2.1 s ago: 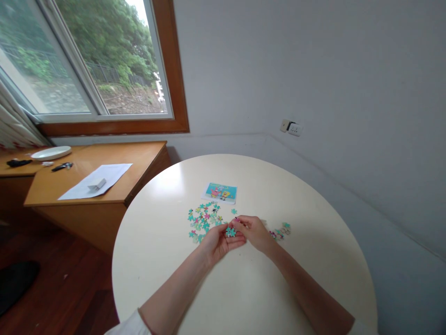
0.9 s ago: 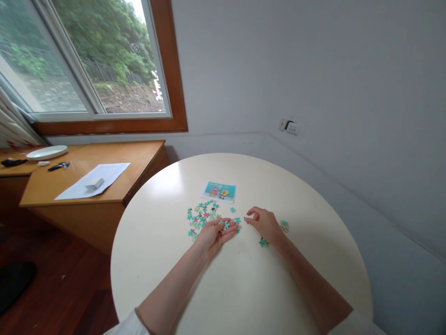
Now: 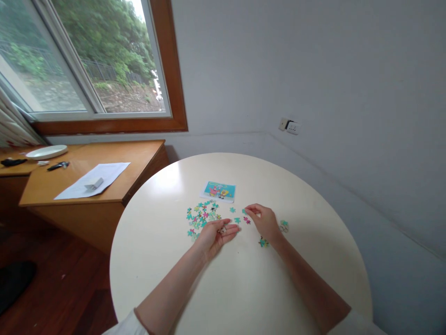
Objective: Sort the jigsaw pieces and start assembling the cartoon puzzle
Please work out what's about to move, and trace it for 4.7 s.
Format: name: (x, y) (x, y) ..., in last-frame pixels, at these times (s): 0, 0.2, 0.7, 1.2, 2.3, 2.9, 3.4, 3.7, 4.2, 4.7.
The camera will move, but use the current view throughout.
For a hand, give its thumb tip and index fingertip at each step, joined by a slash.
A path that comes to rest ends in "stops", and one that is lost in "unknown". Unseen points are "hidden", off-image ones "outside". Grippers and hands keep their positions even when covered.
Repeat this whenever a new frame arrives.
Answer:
teal patterned jigsaw piece: hidden hidden hidden (235, 230) (229, 241) (229, 250) stops
teal jigsaw piece: hidden hidden hidden hidden hidden hidden hidden (229, 220) (236, 219) (235, 231)
left hand: (225, 223)/(230, 220) (226, 223)/(230, 220) (227, 225)/(227, 222) (230, 223)/(229, 224) (210, 212)/(209, 206) (209, 213)/(207, 204) (213, 208)/(213, 207) (229, 218)/(229, 216) (224, 221)/(223, 213) (225, 219)/(223, 214)
right hand: (245, 210)/(244, 211) (252, 210)/(251, 208) (250, 210)/(251, 212) (251, 210)/(251, 214) (230, 234)/(226, 237) (230, 244)/(228, 246) (229, 232)/(231, 235) (233, 217)/(237, 230) (236, 214)/(236, 221) (232, 216)/(235, 221)

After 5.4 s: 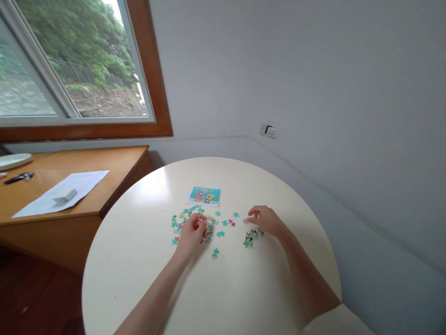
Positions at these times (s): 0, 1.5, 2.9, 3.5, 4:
pale green jigsaw piece: (246, 221) (216, 226) (229, 216) stops
light green jigsaw piece: hidden hidden hidden (257, 217) (240, 216)
left hand: (208, 221)/(206, 221) (218, 223)/(215, 231) (214, 222)/(212, 229) stops
right hand: (248, 219)/(249, 218) (220, 223)/(219, 229) (257, 214)/(260, 214) (254, 219)/(251, 219) (242, 216)/(239, 219)

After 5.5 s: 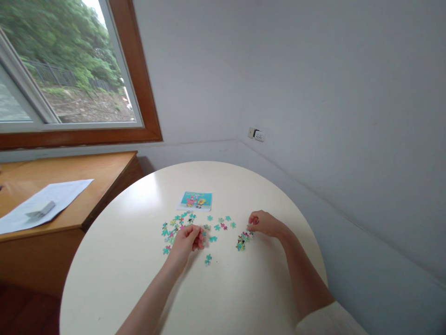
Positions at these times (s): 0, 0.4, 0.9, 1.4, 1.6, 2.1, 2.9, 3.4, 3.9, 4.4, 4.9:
teal jigsaw piece: hidden (249, 223) (220, 236) (220, 241) stops
pink and green jigsaw piece: hidden hidden hidden hidden hidden (253, 226) (246, 217) (239, 220) stops
right hand: (250, 229)/(250, 226) (246, 223)/(251, 223) (219, 237)/(222, 241) (220, 237)/(226, 243) (234, 224)/(240, 230) (251, 226)/(253, 225) (245, 218)/(244, 219) (239, 219)/(237, 222) (249, 235)/(245, 231) (256, 236)/(255, 232) (257, 232)/(255, 231)

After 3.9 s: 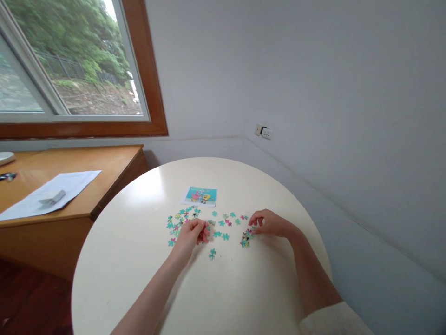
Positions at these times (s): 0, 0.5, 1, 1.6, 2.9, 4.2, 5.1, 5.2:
teal jigsaw piece: hidden (256, 230) (259, 227) (236, 230) stops
right hand: (254, 232)/(250, 228) (261, 234)/(260, 230) (262, 230)/(260, 229) (237, 229)/(237, 232) (253, 236)/(251, 235) (248, 227)/(246, 230) (245, 252)/(243, 247) (246, 251)/(244, 247)

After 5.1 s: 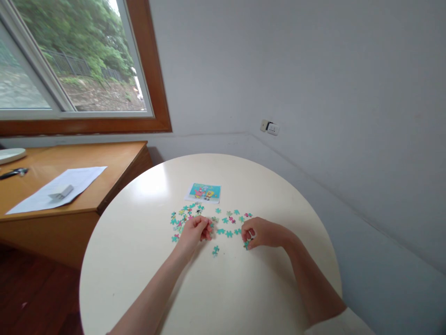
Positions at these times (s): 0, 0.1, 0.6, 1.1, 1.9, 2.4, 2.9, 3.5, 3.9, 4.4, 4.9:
teal and yellow jigsaw piece: (247, 245) (246, 245) (230, 255) stops
right hand: (249, 250)/(246, 245) (250, 249)/(248, 245) (229, 258)/(233, 255) (259, 236)/(262, 235) (264, 235)/(260, 231) (259, 227)/(258, 231) (259, 229)/(261, 231) (265, 224)/(263, 220) (267, 227)/(266, 224) (261, 214)/(261, 213) (261, 216)/(264, 213)

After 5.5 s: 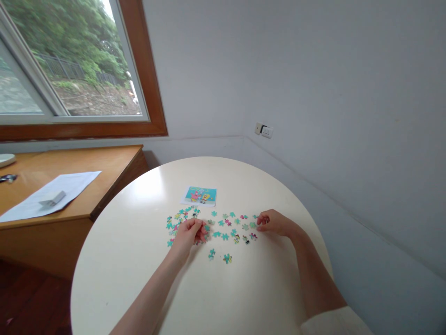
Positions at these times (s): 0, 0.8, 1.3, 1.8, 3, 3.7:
pile of colorful jigsaw pieces: (183, 221) (183, 221) (183, 221) (183, 221) (191, 229) (196, 230)
left hand: (206, 220)/(205, 227) (203, 219)/(202, 225) (187, 212)/(188, 217) (182, 213)/(186, 213) (216, 238)/(212, 220) (197, 224)/(192, 211)
right hand: (259, 229)/(259, 227) (251, 207)/(249, 209) (248, 209)/(248, 213) (247, 207)/(247, 212) (221, 226)/(219, 211) (217, 234)/(215, 218)

